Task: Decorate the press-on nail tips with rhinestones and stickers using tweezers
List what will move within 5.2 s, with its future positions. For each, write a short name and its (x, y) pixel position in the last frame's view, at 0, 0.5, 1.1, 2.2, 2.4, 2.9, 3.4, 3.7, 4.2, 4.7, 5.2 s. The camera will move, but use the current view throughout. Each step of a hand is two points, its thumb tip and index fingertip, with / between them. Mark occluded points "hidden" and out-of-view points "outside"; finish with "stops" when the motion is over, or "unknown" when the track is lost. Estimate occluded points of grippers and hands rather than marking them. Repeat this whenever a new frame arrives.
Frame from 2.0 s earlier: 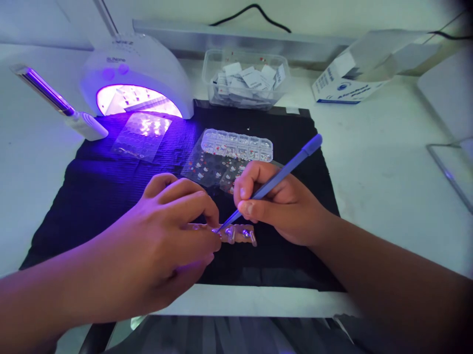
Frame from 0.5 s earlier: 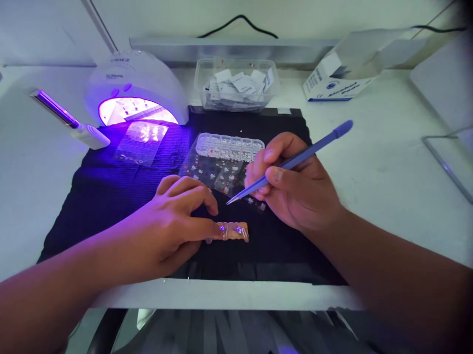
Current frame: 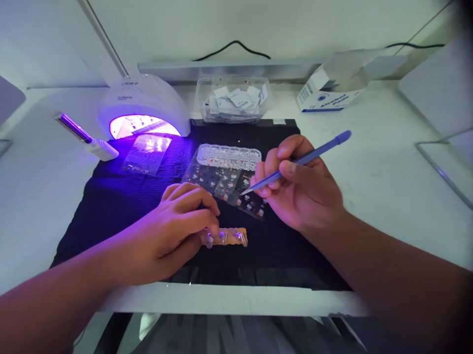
blue tweezers: (297, 163) (297, 166) (296, 165) (261, 196) (258, 196) stops
left hand: (202, 227)/(215, 239) (214, 230)/(217, 245) (218, 234)/(213, 245) (211, 246)/(211, 235) (212, 246)/(212, 235) (211, 247)/(211, 235) (212, 247)/(211, 237) (213, 246)/(212, 237) stops
right hand: (280, 161)/(286, 160) (276, 165)/(280, 159) (272, 165)/(278, 157) (227, 221)/(235, 221) (227, 219)/(235, 218) (227, 218)/(234, 214) (228, 214)/(233, 210) (228, 214)/(232, 210) (226, 214)/(235, 215) (226, 214)/(232, 211) (227, 214)/(231, 207)

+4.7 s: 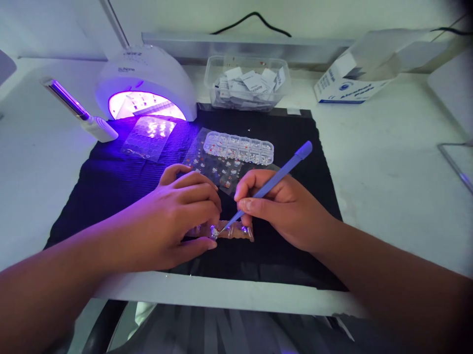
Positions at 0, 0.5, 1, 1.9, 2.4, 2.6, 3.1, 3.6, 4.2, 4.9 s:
blue tweezers: (266, 188) (268, 187) (269, 188) (279, 186) (272, 187) (274, 188) (271, 189) (270, 190) (266, 190) (271, 189)
right hand: (234, 205)/(240, 202) (235, 205)/(240, 198) (234, 204)/(237, 199) (240, 201)/(250, 207) (236, 201)/(236, 204) (237, 203)/(234, 204) (233, 203)/(229, 204) (231, 203)/(229, 203) (230, 204)/(228, 202) (235, 203)/(233, 201)

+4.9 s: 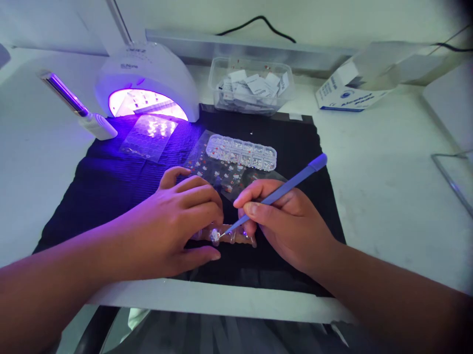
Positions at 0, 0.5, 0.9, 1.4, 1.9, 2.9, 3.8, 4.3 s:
blue tweezers: (275, 196) (286, 196) (315, 206) (323, 195) (322, 196) hidden (313, 252) (306, 248)
small white nail sticker: (214, 236) (218, 238) (220, 235) (214, 210) (219, 214) (229, 252) (213, 237) (212, 238)
left hand: (218, 247)/(218, 231) (212, 240)/(218, 237) (217, 230)/(219, 239) (206, 209)/(219, 208) (208, 221)/(223, 212) (213, 245)/(219, 231) (219, 243)/(221, 229) (217, 248)/(220, 230)
right hand: (238, 208)/(236, 207) (248, 206)/(250, 208) (260, 219)/(253, 224) (291, 200)/(282, 202) (294, 198)/(287, 198) (312, 249)/(314, 261) (261, 233)/(247, 230) (256, 231)/(244, 227)

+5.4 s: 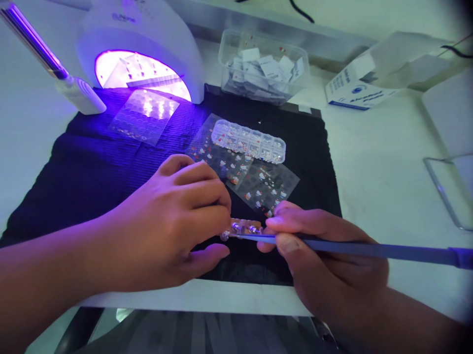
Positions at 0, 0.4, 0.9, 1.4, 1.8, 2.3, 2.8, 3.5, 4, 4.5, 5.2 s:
blue tweezers: (347, 248) (348, 246) (344, 245) (340, 245) (341, 244) (342, 242) (350, 241) (405, 205) (417, 179) (425, 183) (405, 179)
left hand: (228, 240)/(222, 231) (230, 244)/(219, 233) (230, 237)/(219, 232) (228, 235)/(222, 232) (231, 234)/(224, 234) (233, 234)/(224, 240) (220, 227)/(225, 239) (220, 230)/(233, 238) (217, 217)/(232, 230) (229, 221)/(231, 238) (229, 223)/(233, 230)
right hand: (272, 230)/(266, 223) (271, 229)/(263, 223) (270, 229)/(263, 223) (271, 229)/(264, 224) (272, 228)/(262, 222) (271, 227)/(261, 224) (272, 226)/(266, 221) (307, 192)/(317, 192) (347, 160)/(351, 160) (343, 162)/(350, 159) (344, 154)/(343, 157)

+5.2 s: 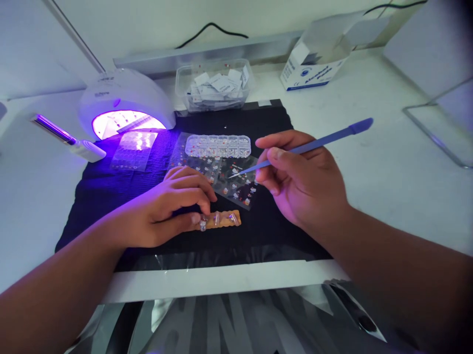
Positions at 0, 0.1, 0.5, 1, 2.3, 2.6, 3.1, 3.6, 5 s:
blue tweezers: (302, 149) (302, 150) (303, 148) (295, 144) (282, 146) (309, 138) (318, 159) (306, 156) (304, 173)
clear nail sticker sheet: (197, 160) (197, 160) (197, 160) (197, 160) (206, 147) (203, 143) (214, 153) (215, 159) (212, 150)
left hand: (203, 216)/(209, 222) (200, 215)/(207, 223) (196, 216)/(212, 230) (199, 219)/(210, 227) (189, 163)/(188, 154) (189, 172)/(183, 152) (202, 190)/(203, 154) (206, 195)/(208, 165) (198, 182)/(206, 165)
right hand: (258, 144)/(261, 145) (259, 145)/(261, 146) (260, 148)/(264, 150) (276, 137)/(266, 154) (254, 156)/(247, 159) (277, 153)/(263, 154) (260, 176)/(249, 166) (253, 171)/(245, 166) (242, 184)/(225, 175)

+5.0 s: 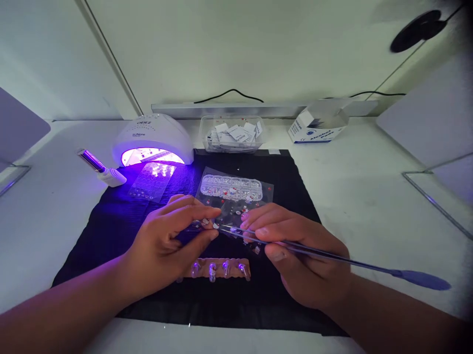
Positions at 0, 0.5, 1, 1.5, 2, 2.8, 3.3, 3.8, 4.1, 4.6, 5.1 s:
blue tweezers: (329, 257) (339, 268) (332, 266) (327, 258) (324, 256) (312, 238) (312, 238) (313, 242) (308, 237) (300, 230) (317, 223)
clear nail sticker sheet: (232, 200) (233, 201) (230, 200) (230, 200) (231, 201) (225, 201) (227, 197) (228, 199) (227, 199) (224, 202) (221, 201)
left hand: (215, 229)/(226, 215) (215, 230)/(231, 216) (215, 229)/(228, 221) (213, 231)/(222, 226) (214, 231)/(223, 226) (211, 223)/(218, 208) (210, 225)/(220, 211) (212, 228)/(225, 218) (211, 228)/(223, 215) (212, 229)/(219, 223) (213, 224)/(215, 229)
right hand: (262, 245)/(252, 242) (261, 252)/(251, 249) (258, 248)/(248, 247) (259, 248)/(249, 248) (257, 245)/(249, 248) (270, 235)/(258, 231) (260, 232)/(250, 229) (259, 235)/(245, 236) (260, 233)/(247, 232) (260, 224)/(250, 224) (289, 217)/(275, 217)

